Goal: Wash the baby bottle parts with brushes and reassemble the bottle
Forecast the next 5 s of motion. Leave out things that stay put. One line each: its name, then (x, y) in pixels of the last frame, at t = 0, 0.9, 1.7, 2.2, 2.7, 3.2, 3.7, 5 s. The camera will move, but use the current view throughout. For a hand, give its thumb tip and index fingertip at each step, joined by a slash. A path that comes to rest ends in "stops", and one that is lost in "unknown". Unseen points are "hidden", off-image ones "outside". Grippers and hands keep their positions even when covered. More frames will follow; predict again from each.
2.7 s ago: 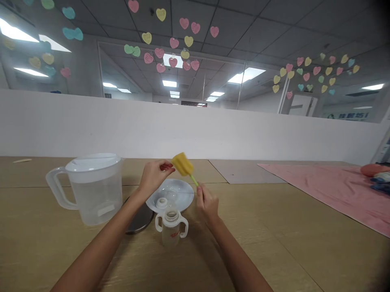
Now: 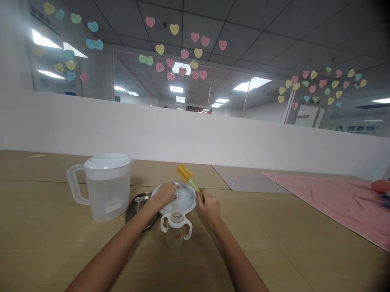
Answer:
yellow sponge brush with green handle: (190, 180) (193, 179) (193, 188) (190, 187) (185, 185) (197, 181) stops
clear bottle cap: (177, 192) (180, 162) (188, 181) (181, 178) (171, 172) (142, 193) (145, 200) (145, 201)
left hand: (175, 195)/(181, 187) (179, 162)/(176, 162) (186, 186)/(188, 174) (180, 188)/(177, 191) (167, 176)/(168, 179) (146, 192)/(145, 187) (146, 203)/(148, 198) (177, 170)/(178, 163)

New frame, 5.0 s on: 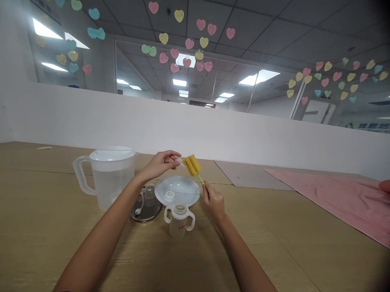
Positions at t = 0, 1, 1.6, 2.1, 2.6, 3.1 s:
clear silicone nipple: (179, 161) (164, 169) (148, 200) (149, 206) stops
white screw collar ring: (169, 195) (169, 195) (169, 195) (170, 195) (179, 159) (187, 165)
left hand: (180, 163)/(182, 157) (165, 174)/(166, 172) (147, 200)/(147, 196) (169, 191)/(168, 190) (180, 160)/(179, 163) (187, 168)/(189, 160)

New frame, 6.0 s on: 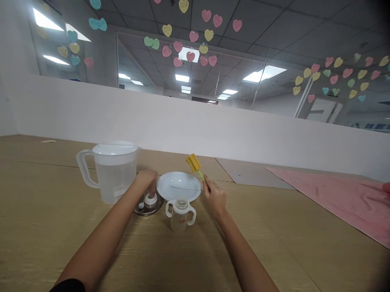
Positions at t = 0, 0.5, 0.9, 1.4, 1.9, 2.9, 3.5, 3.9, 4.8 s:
yellow sponge brush with green handle: (199, 171) (199, 169) (202, 168) (189, 171) (192, 176) (206, 189) (207, 191) (205, 194) (204, 201)
baby bottle with white handles: (180, 215) (180, 216) (183, 213) (171, 165) (177, 172) (176, 165) (187, 207) (184, 216) (184, 214)
thin wire straw brush: (185, 189) (185, 189) (185, 189) (185, 189) (185, 189) (185, 189) hidden hidden (179, 171)
left hand: (155, 194)/(157, 186) (181, 219)/(188, 200) (181, 216)/(189, 200) (173, 169)/(178, 156) (174, 171)/(185, 165) (180, 163)/(174, 148) (193, 208)/(199, 186) (188, 219)/(194, 202) unknown
right hand: (204, 182)/(204, 175) (205, 182)/(204, 175) (207, 181)/(207, 174) (202, 185)/(195, 177) (202, 188)/(192, 179) (209, 199)/(207, 198) (203, 199)/(205, 200) (206, 182)/(204, 192) (182, 165)/(183, 171)

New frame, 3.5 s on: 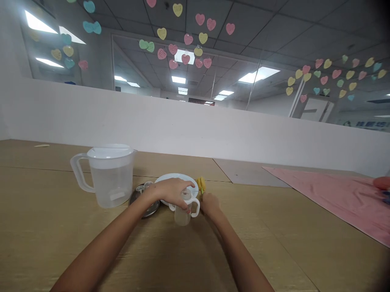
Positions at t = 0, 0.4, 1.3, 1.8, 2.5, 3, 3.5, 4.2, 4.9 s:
baby bottle with white handles: (183, 208) (181, 217) stops
weighted straw with round top: (141, 191) (141, 191) (141, 191) (134, 199) (145, 170) (168, 164) (174, 169) (182, 167) (183, 168)
thin wire straw brush: hidden hidden (176, 173) (173, 175) (182, 165) (206, 169) (198, 168) (201, 158) (191, 157)
left hand: (189, 209)/(195, 187) (185, 221)/(191, 204) unknown
right hand: (200, 200)/(202, 201) (203, 183)/(202, 193) (179, 167)/(179, 172) (170, 174)/(170, 182) (180, 158)/(180, 170) (198, 166)/(193, 172) (194, 165)/(190, 170) (196, 155)/(188, 164) (192, 149)/(189, 159)

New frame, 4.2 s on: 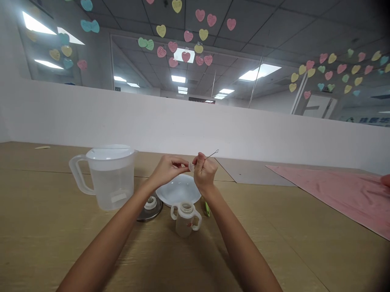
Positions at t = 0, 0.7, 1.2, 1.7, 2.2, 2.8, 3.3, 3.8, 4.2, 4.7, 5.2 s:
weighted straw with round top: (190, 170) (189, 170) (185, 171) (177, 178) (176, 188) (182, 170) (184, 189) (186, 205) stops
clear silicone nipple: hidden hidden hidden hidden hidden hidden hidden hidden (146, 185) (189, 162) (192, 160)
white screw collar ring: (151, 203) (151, 203) (151, 203) (151, 203) (151, 203) (151, 203) (151, 203) (148, 195) (145, 189) (191, 162) (192, 160)
thin wire straw brush: (206, 158) (196, 157) (192, 158) (246, 145) (200, 162) (194, 179) (192, 183) (188, 189) stops
left hand: (190, 168)/(190, 167) (192, 169)/(192, 172) (192, 167)/(192, 169) (182, 175)/(181, 175) (174, 191)/(176, 193) (186, 173)/(188, 174) (188, 188)/(192, 191) unknown
right hand: (201, 155)/(192, 165) (195, 149)/(193, 159) (194, 148)/(194, 157) (279, 128)/(266, 141) (199, 158)/(200, 162) (199, 177)/(196, 176) (186, 181)/(186, 179) (185, 206)/(177, 186) (179, 194)/(178, 177) (184, 166)/(182, 162) (185, 164)/(186, 158)

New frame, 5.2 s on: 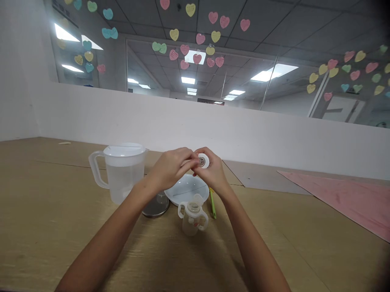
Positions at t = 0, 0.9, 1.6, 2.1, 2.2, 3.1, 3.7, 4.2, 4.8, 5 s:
clear silicone nipple: (201, 161) (200, 195) (197, 196) (192, 198) stops
white screw collar ring: (203, 161) (198, 200) (194, 200) (189, 205) stops
left hand: (197, 162)/(198, 163) (197, 222)/(194, 195) (193, 219)/(186, 200) (192, 218)/(185, 198) (192, 218)/(185, 200) (192, 219)/(186, 204) (192, 217)/(187, 202) (198, 219)/(191, 198) (198, 221)/(193, 201) (197, 221)/(191, 193)
right hand: (194, 165)/(195, 159) (195, 191)/(197, 192) (193, 197)/(200, 188) (194, 202)/(192, 195) (193, 202)/(194, 195) (201, 201)/(197, 197) (201, 206)/(198, 200) (192, 201)/(189, 195) (192, 208)/(189, 193) (188, 208)/(192, 191)

